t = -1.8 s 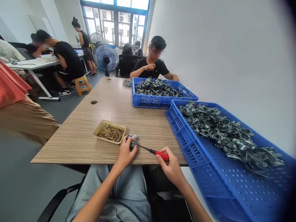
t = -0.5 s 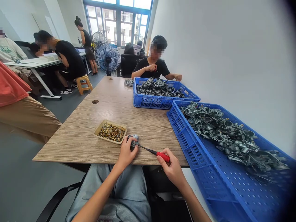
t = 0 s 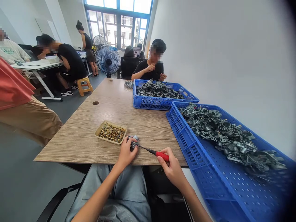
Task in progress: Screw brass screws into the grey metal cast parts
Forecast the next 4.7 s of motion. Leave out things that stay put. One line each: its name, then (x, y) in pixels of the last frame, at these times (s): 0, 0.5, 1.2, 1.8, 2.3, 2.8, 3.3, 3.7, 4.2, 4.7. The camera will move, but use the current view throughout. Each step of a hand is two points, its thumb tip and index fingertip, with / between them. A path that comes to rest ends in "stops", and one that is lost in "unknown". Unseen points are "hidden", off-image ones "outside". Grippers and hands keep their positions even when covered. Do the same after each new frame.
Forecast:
red-handled screwdriver: (155, 153) (155, 153) (155, 152) (155, 153) (153, 153) (154, 153) (153, 154) (154, 154) (165, 146) (161, 146)
right hand: (158, 156)/(161, 156) (158, 156)/(161, 158) (159, 156)/(160, 155) (159, 155)/(161, 155) (158, 157)/(158, 155) (158, 156)/(160, 158) (156, 159)/(158, 157) (157, 157)/(159, 157) (170, 144)/(170, 147) (165, 143)/(167, 147)

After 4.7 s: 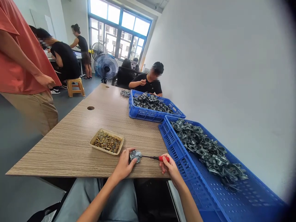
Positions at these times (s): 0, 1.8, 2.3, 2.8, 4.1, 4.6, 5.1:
red-handled screwdriver: (158, 158) hidden hidden hidden hidden hidden (205, 170)

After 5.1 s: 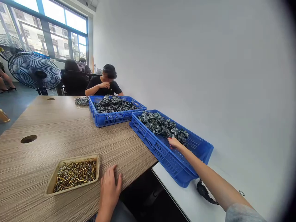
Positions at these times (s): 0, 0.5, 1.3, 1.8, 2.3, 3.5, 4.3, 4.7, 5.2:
red-handled screwdriver: (171, 146) (169, 141) (173, 126) (142, 152) (128, 167) (137, 164) stops
grey metal cast part: hidden hidden (169, 117) (135, 146) (122, 160) (117, 164) (115, 166) stops
left hand: (119, 174)/(117, 165) (120, 173)/(117, 166) (120, 174)/(117, 166) (118, 174)/(116, 166) (117, 173)/(114, 165) (119, 168)/(118, 158) (62, 179)/(68, 176) (66, 173)/(69, 173) (107, 166)/(107, 166)
right hand: (165, 139)/(167, 140) (164, 136)/(165, 137) (171, 125)/(171, 128) (142, 155)/(142, 158) (129, 171)/(128, 170) (139, 169)/(138, 164) stops

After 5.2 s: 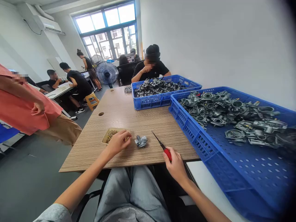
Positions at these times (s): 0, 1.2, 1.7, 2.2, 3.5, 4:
red-handled screwdriver: (164, 147) (163, 148) (163, 147) (161, 151) (157, 152) (156, 152)
left hand: (130, 138)/(131, 138) (142, 145)/(143, 144) (143, 150)/(144, 148) (142, 150)/(144, 148) (142, 150)/(141, 140) (142, 149)/(139, 139)

